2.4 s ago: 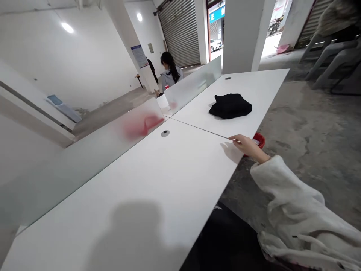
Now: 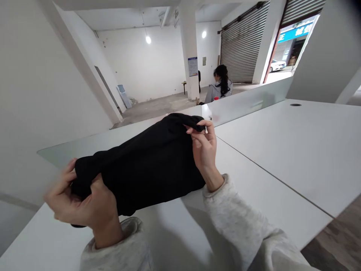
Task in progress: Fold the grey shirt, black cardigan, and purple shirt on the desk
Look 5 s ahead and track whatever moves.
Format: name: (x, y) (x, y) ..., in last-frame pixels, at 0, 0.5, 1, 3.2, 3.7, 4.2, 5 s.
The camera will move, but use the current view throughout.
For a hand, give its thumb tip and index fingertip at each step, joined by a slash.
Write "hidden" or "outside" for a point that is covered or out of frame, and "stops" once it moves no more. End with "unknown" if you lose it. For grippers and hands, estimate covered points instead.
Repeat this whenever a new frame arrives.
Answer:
black cardigan with gold buttons: (147, 166) (172, 196) (175, 193) (218, 166) (193, 183) (174, 195) (174, 186)
left hand: (95, 167)/(74, 166) (131, 192)/(132, 186) (154, 186)/(152, 186) (187, 174)/(189, 178) unknown
right hand: (194, 131)/(199, 125) (215, 152)/(206, 148) (204, 160)/(195, 149) unknown

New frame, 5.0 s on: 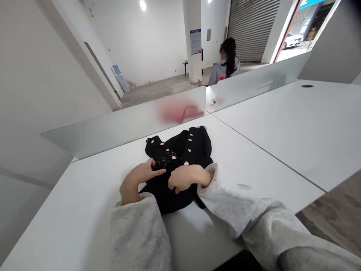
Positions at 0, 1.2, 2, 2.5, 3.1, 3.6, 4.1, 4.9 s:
black cardigan with gold buttons: (179, 164) (199, 177) (219, 131) (188, 156) (177, 174) (178, 178) (178, 180) (181, 186)
left hand: (163, 171)/(155, 169) (178, 154)/(185, 136) (226, 190)/(216, 190) unknown
right hand: (163, 188)/(168, 186) (192, 149)/(186, 148) (247, 95)/(245, 90) (310, 86)/(322, 65) (216, 109)/(216, 103) (209, 125)/(208, 124) (194, 124)/(195, 109) (196, 150)/(187, 149)

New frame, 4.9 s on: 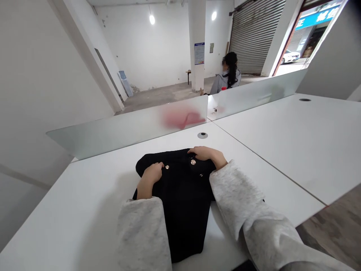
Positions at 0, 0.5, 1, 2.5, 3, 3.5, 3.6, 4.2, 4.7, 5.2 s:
black cardigan with gold buttons: (180, 192) (181, 193) (183, 194) (178, 201) (100, 145) (178, 196) (179, 195) (176, 193) (178, 193) (179, 185)
left hand: (160, 169)/(164, 167) (162, 167)/(163, 164) (166, 161)/(168, 162) unknown

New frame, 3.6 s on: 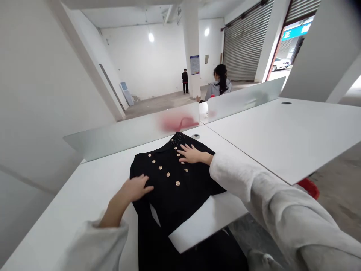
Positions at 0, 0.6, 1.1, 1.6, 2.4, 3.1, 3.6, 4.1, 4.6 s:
black cardigan with gold buttons: (174, 184) (172, 185) (173, 183) (174, 176) (173, 188) (174, 193) (172, 188) (170, 186) (170, 186)
right hand: (179, 160)/(177, 150) (180, 166)/(178, 158) (204, 150)/(198, 148) (212, 156)/(215, 163) (245, 133)/(238, 134) (191, 159)/(189, 152) (185, 154)/(184, 147) (186, 154)/(184, 148) unknown

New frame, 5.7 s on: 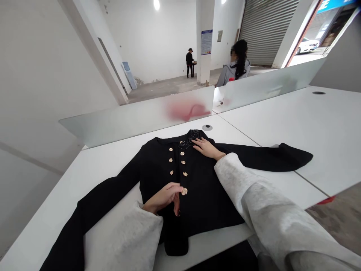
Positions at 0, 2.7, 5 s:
right hand: (194, 148)/(192, 141) (178, 168)/(174, 160) (179, 143)/(179, 142)

